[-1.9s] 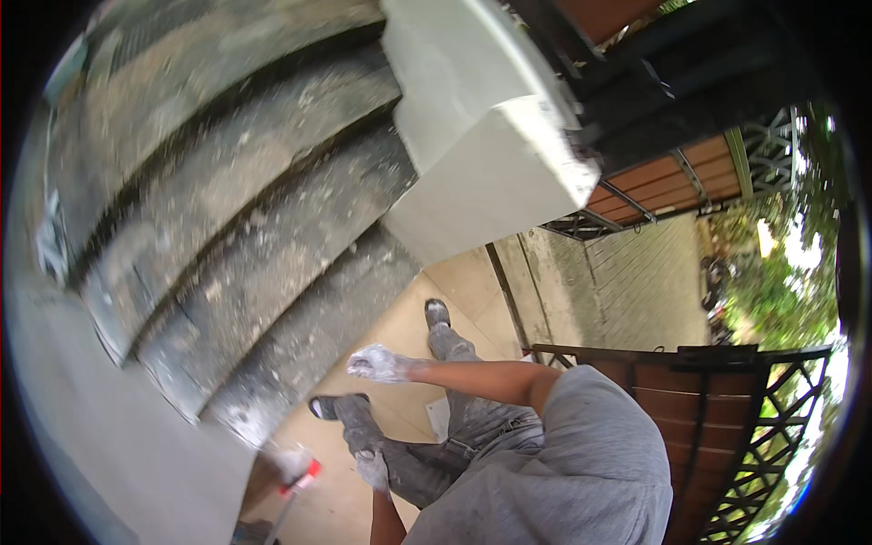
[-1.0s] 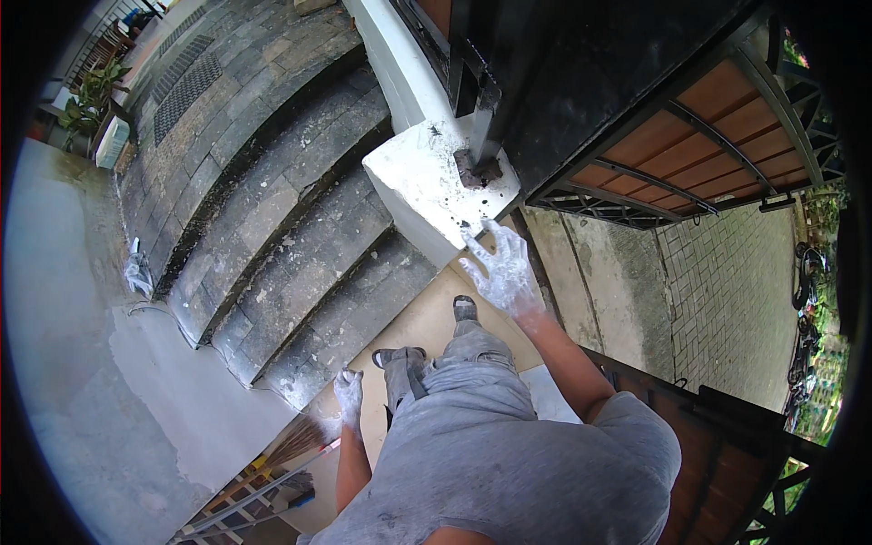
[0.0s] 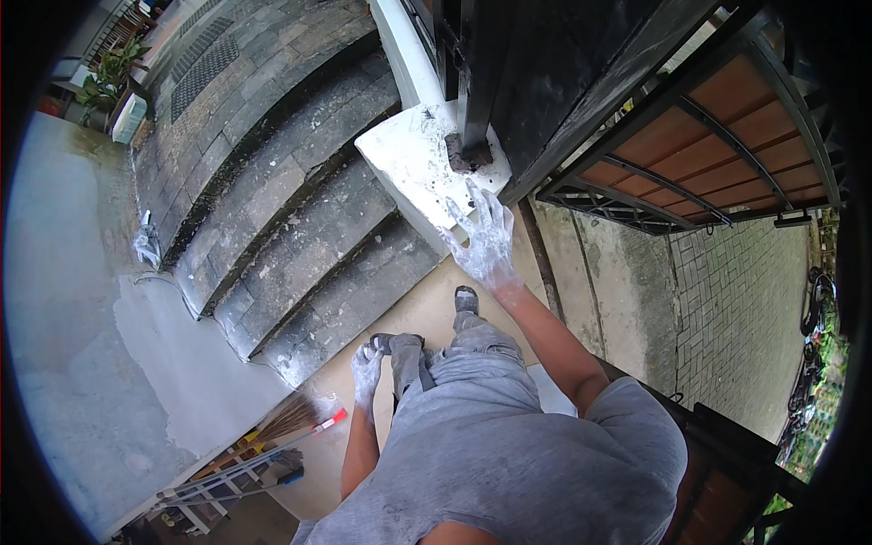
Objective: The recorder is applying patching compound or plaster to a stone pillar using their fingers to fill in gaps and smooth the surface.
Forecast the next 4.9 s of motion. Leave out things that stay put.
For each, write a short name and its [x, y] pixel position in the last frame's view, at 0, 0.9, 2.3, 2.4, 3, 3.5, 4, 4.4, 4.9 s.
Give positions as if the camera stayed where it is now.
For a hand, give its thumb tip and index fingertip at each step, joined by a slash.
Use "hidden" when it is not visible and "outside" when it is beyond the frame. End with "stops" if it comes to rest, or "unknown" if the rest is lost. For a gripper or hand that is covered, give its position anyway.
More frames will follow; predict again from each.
small folded gray sandpaper: [369, 352] [366, 347] [369, 344] [370, 342] [412, 281] [442, 279] [449, 275] [487, 241] [488, 211]
left hand: [380, 350]/[374, 357] [378, 344]/[371, 351] [380, 341]/[373, 352] [381, 341]/[376, 349] [423, 288]/[418, 268] [426, 278]/[428, 272] [451, 290]/[453, 285] [465, 286]/[464, 282] [430, 301]/[430, 302]
right hand: [446, 236]/[453, 203] [440, 239]/[448, 207] [445, 255]/[456, 226] [462, 253]/[467, 240] [425, 306]/[423, 284] [446, 280]/[447, 254] [453, 274]/[446, 261] [477, 239]/[474, 234] [485, 211]/[486, 207]

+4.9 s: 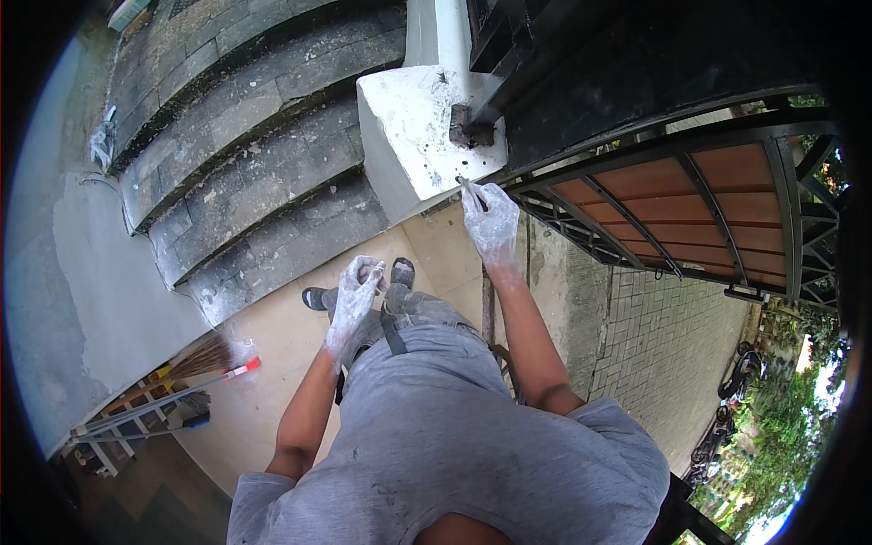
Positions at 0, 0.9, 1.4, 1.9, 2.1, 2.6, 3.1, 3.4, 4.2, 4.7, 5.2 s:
small folded gray sandpaper: [471, 192] [474, 198] [470, 189] [474, 186] [474, 190] [475, 187] [407, 218] [255, 299] hidden hidden hidden
right hand: [469, 191]/[471, 188] [470, 195]/[468, 186] [468, 186]/[466, 178] [472, 187]/[471, 178] [470, 187]/[470, 178] [475, 188]/[476, 179] [406, 198]/[394, 214] [249, 289]/[255, 314] [231, 313]/[226, 305] [217, 315]/[211, 310] [238, 324]/[232, 318]

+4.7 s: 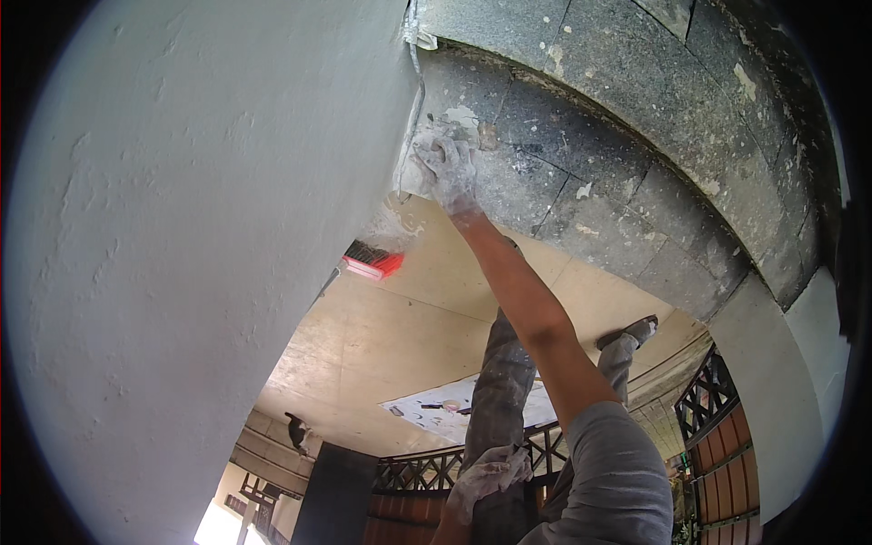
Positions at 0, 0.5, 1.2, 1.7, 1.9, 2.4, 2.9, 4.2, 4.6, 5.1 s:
small folded gray sandpaper: hidden hidden [718, 465] [715, 488] [702, 491] [705, 490] [707, 486] [711, 495] [706, 493] [712, 498]
left hand: [492, 461]/[513, 454] [492, 444]/[514, 437] [717, 470]/[706, 470] [717, 488]/[703, 493] [706, 491]/[690, 496] [709, 492]/[692, 492] [707, 491]/[697, 486] [711, 499]/[701, 495] [708, 498]/[697, 491] [714, 501]/[701, 499]
right hand: [422, 164]/[420, 146] [493, 264]/[487, 239] [752, 518]/[752, 518] [760, 507]/[767, 507] [758, 509]/[768, 506] unknown

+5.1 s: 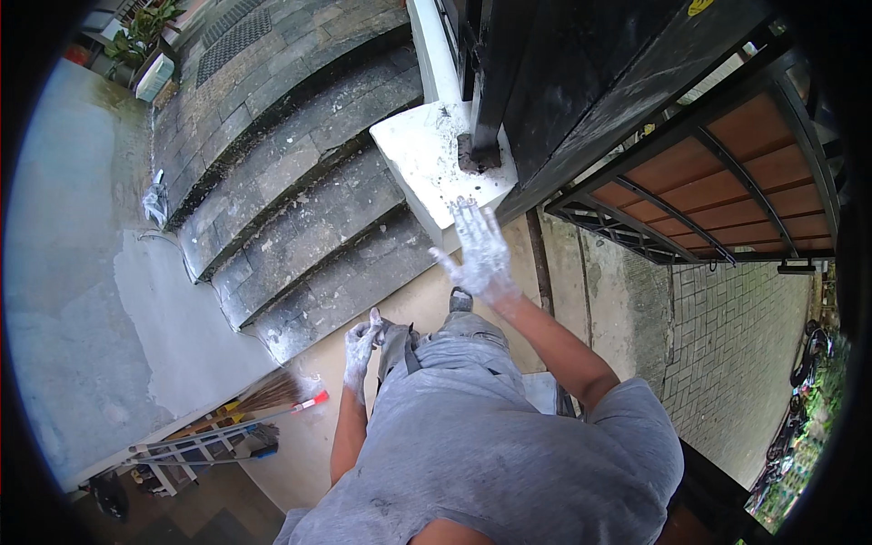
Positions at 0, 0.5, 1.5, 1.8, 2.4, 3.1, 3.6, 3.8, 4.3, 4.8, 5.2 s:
small folded gray sandpaper: [376, 322] [377, 324] [382, 323] [420, 288] [444, 274] [445, 284] [453, 261] [452, 272] [461, 258] [496, 194] [496, 198]
left hand: [377, 320]/[381, 331] [380, 324]/[383, 332] [384, 323]/[387, 331] [417, 292]/[417, 285] [449, 291]/[436, 273] [444, 286]/[449, 282] [446, 280]/[443, 257] [441, 281]/[446, 261] [458, 269]/[458, 258] [457, 219]/[414, 199] [465, 214]/[422, 195]
right hand: [439, 240]/[467, 196] [446, 221]/[489, 185] [454, 212]/[495, 181] [433, 280]/[432, 265] [448, 269]/[445, 259] [449, 277]/[443, 270] [461, 269]/[460, 237] [467, 270]/[462, 250] [466, 244]/[464, 237] [491, 189]/[502, 195] [493, 192]/[493, 188]

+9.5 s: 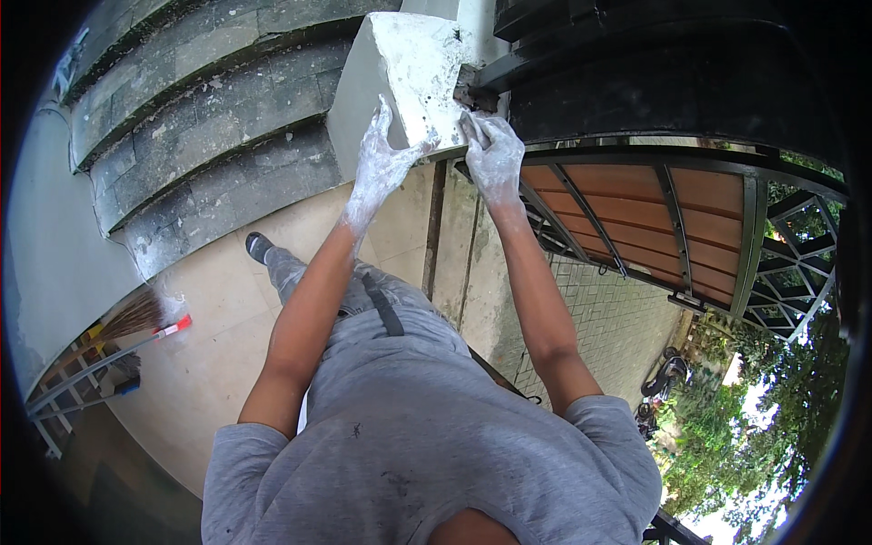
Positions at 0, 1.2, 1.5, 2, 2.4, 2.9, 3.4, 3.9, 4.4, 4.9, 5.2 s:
left hand: [437, 142]/[378, 101] [198, 324]/[197, 326] [201, 334]/[200, 341] [199, 344]/[194, 348] [207, 341]/[204, 345] [206, 325]/[199, 323] [259, 242]/[243, 231] [245, 272]/[229, 261] [253, 258]/[242, 251] [263, 253]/[249, 243] [271, 241]/[261, 235]
right hand: [472, 126]/[477, 119] [219, 263]/[226, 266] [176, 267]/[179, 264] [147, 264]/[144, 259] [149, 258]/[145, 253] [212, 248]/[217, 251] [453, 143]/[454, 146] [429, 143]/[459, 122] [433, 151]/[461, 128] [424, 154]/[450, 127] [426, 158]/[453, 128]

